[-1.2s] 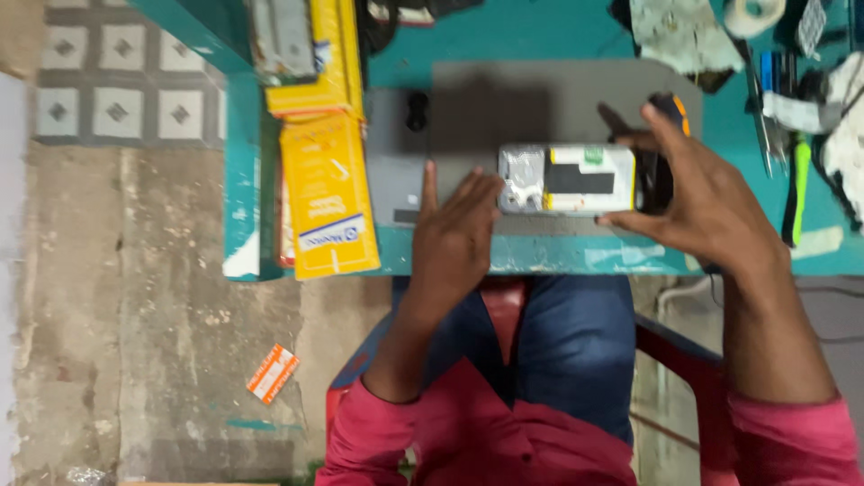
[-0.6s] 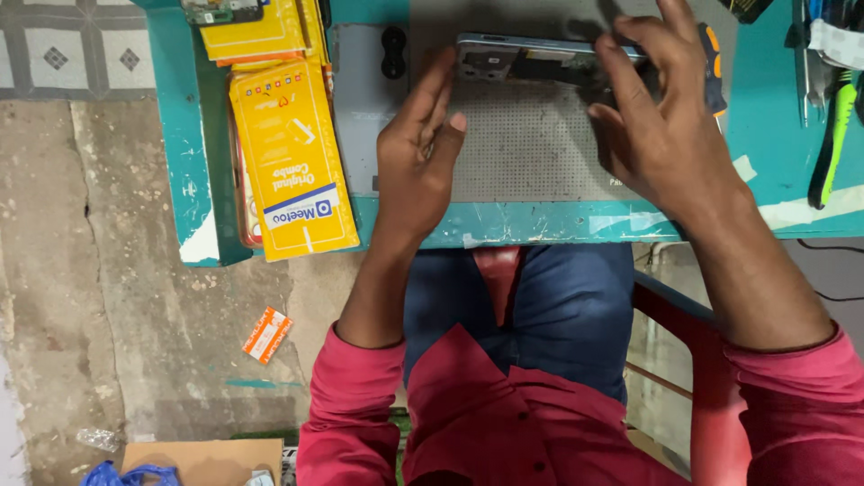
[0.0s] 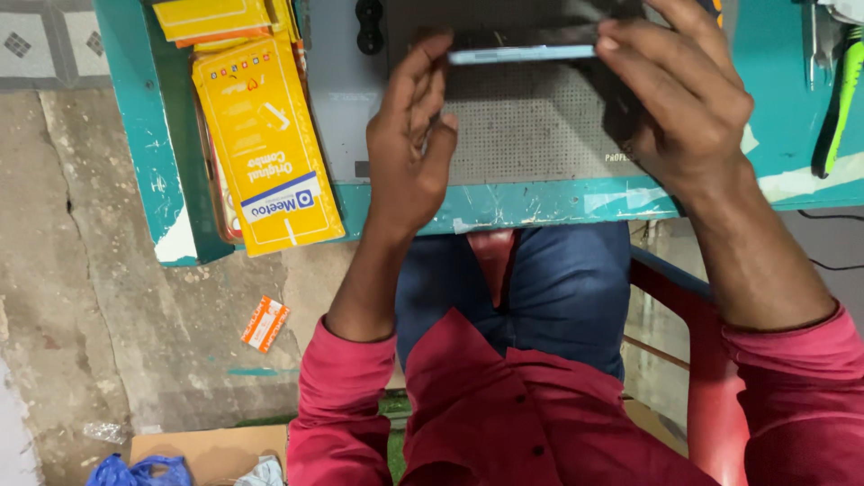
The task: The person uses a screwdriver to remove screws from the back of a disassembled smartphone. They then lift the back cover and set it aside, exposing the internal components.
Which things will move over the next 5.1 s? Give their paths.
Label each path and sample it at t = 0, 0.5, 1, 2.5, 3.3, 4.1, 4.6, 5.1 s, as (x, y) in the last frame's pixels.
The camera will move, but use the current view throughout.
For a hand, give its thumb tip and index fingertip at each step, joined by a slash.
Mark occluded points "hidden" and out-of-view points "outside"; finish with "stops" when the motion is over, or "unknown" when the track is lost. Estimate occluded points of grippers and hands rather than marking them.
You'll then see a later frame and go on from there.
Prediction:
light blue smartphone without back cover: (529, 55) (527, 45) (531, 54) (531, 45) (536, 37) (538, 46) (543, 48) (540, 55)
left hand: (446, 122)/(433, 52) (443, 129)/(436, 42) (445, 138)/(435, 53) (452, 135)/(430, 38) (449, 114)/(420, 14) (450, 126)/(423, 28) (446, 135)/(421, 26) (442, 140)/(417, 44)
right hand: (621, 55)/(605, 41) (634, 56)/(606, 39) (654, 53)/(611, 34) (669, 32)/(621, 14) (633, 43)/(638, 1) (633, 48)/(637, 5) (633, 49)/(640, 6) (624, 53)/(628, 18)

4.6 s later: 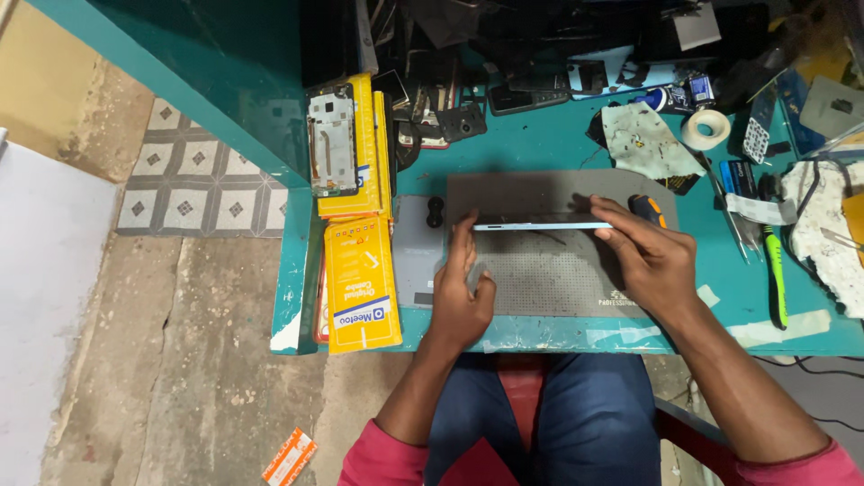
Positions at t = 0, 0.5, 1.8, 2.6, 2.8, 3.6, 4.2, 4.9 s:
light blue smartphone without back cover: (541, 225) (541, 230) (510, 245) (519, 260) (525, 266) (539, 244) (583, 248) (575, 253)
left hand: (481, 275)/(468, 211) (478, 279)/(465, 220) (427, 260)/(479, 214) (453, 289)/(508, 230) (463, 293)/(517, 232) (536, 249)/(510, 212) (606, 292)/(546, 203) (542, 263)/(511, 236)
right hand: (599, 229)/(597, 207) (595, 231)/(593, 213) (601, 253)/(589, 236) (580, 269)/(590, 261) (581, 269)/(592, 258) (588, 291)/(594, 274) (619, 283)/(633, 253) (634, 281)/(664, 291)

